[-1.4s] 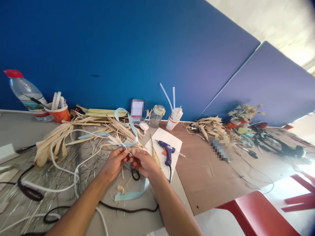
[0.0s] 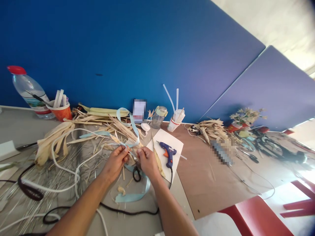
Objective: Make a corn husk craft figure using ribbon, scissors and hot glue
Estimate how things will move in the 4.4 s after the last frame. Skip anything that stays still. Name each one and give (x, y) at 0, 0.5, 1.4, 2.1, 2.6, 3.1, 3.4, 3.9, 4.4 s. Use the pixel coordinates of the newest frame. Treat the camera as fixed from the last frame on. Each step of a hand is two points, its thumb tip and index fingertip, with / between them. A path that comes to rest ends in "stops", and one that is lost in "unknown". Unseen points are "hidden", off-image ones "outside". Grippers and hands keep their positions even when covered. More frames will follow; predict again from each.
blue hot glue gun: (169, 151) (169, 151) (177, 148) (151, 153) (146, 158) stops
left hand: (131, 149)/(130, 150) (131, 149)/(130, 151) (131, 150)/(131, 149) (127, 146)/(127, 148) stops
right hand: (140, 150)/(137, 156) (169, 154)/(170, 159) (177, 153)/(173, 152) (152, 162)/(146, 158) (143, 165)/(141, 167) (142, 165)/(141, 168) (143, 164)/(139, 165) (143, 163)/(140, 168) (142, 164)/(141, 168)

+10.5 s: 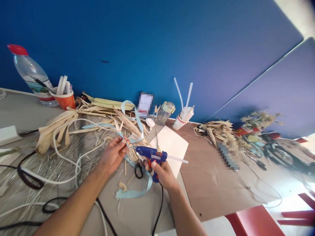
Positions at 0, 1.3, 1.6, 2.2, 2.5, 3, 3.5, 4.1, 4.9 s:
blue hot glue gun: (153, 155) (172, 150) stops
corn husk flower on a thin stem: (122, 136) (122, 137) (123, 137) (124, 141) (127, 141) (134, 143) (128, 142) (132, 143) (137, 141)
left hand: (128, 140)/(126, 139) (129, 143)/(128, 142) (128, 143)/(128, 142) (129, 147)/(129, 148) (132, 148)/(132, 148) (136, 149)/(136, 152) (133, 147)/(132, 150) (135, 149)/(132, 152) (138, 149)/(139, 148)
right hand: (152, 161)/(147, 168) (171, 148)/(171, 155) (174, 146)/(172, 152) (139, 149)/(134, 155) (131, 148)/(128, 156) (129, 156)/(135, 159) (146, 140)/(132, 159) (132, 157)/(131, 160) (134, 155)/(138, 158)

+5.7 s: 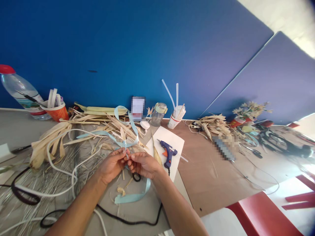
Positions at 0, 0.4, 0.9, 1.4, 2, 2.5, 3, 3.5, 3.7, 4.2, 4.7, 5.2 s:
corn husk flower on a thin stem: (125, 146) (127, 145) (130, 146) (138, 149) (138, 149) (138, 152) (137, 150) (138, 146) (139, 148) stops
left hand: (129, 152)/(129, 153) (132, 153)/(130, 155) (134, 153)/(131, 157) (139, 160)/(138, 163) (138, 159)/(138, 163) (137, 162)/(138, 165) (138, 160)/(139, 159) (139, 156)/(139, 152) (137, 155)/(139, 153) (137, 162)/(142, 158) (140, 157)/(141, 151) (138, 157)/(138, 155)
right hand: (130, 157)/(128, 160) (128, 159)/(131, 161) (130, 160)/(133, 163) (139, 151)/(135, 152) (138, 150)/(138, 153) (141, 154)/(136, 155) (139, 153)/(135, 150) (137, 148)/(141, 152) (139, 148)/(143, 153) (142, 151)/(136, 152) (137, 148)/(140, 150) (140, 148)/(138, 150)

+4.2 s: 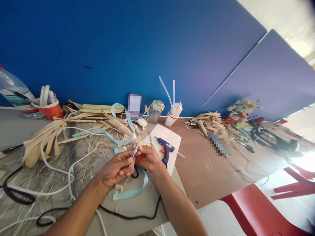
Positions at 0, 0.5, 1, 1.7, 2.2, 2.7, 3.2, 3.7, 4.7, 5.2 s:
corn husk flower on a thin stem: (137, 148) (137, 145) (136, 146) (134, 143) (134, 144) (135, 144) (140, 140) (148, 110) (149, 114) (150, 116)
left hand: (134, 158)/(139, 155) (138, 153)/(139, 148) (135, 154)/(136, 152) (136, 151)/(137, 149) (134, 152)/(135, 149) (131, 149)/(136, 150) (131, 147)/(135, 151) (133, 151)/(134, 158) (132, 149)/(133, 158) (132, 148)/(133, 158)
right hand: (139, 147)/(134, 149) (134, 145)/(138, 147) (137, 144)/(136, 147) (132, 148)/(136, 147) (135, 146)/(135, 149) (136, 144)/(137, 147) (140, 141)/(141, 144) (150, 112)/(149, 114) (148, 117)/(146, 118) (148, 124)/(147, 124)

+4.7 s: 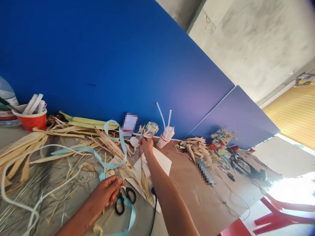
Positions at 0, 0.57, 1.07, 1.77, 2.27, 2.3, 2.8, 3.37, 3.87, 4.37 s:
short light blue ribbon strip: (132, 222) (132, 222) (132, 222) (132, 222) (132, 222) (132, 222) (132, 222) (132, 222) (132, 222) (126, 218)
left hand: (124, 176)/(123, 187) (124, 176)/(123, 187) (124, 177)/(123, 187) (124, 178)/(124, 187) (123, 177)/(123, 187) (124, 177)/(123, 187) (124, 178)/(121, 186) (96, 160)/(102, 166) (92, 144)/(96, 144) unknown
right hand: (142, 137)/(139, 138) (141, 144)/(140, 145) unknown

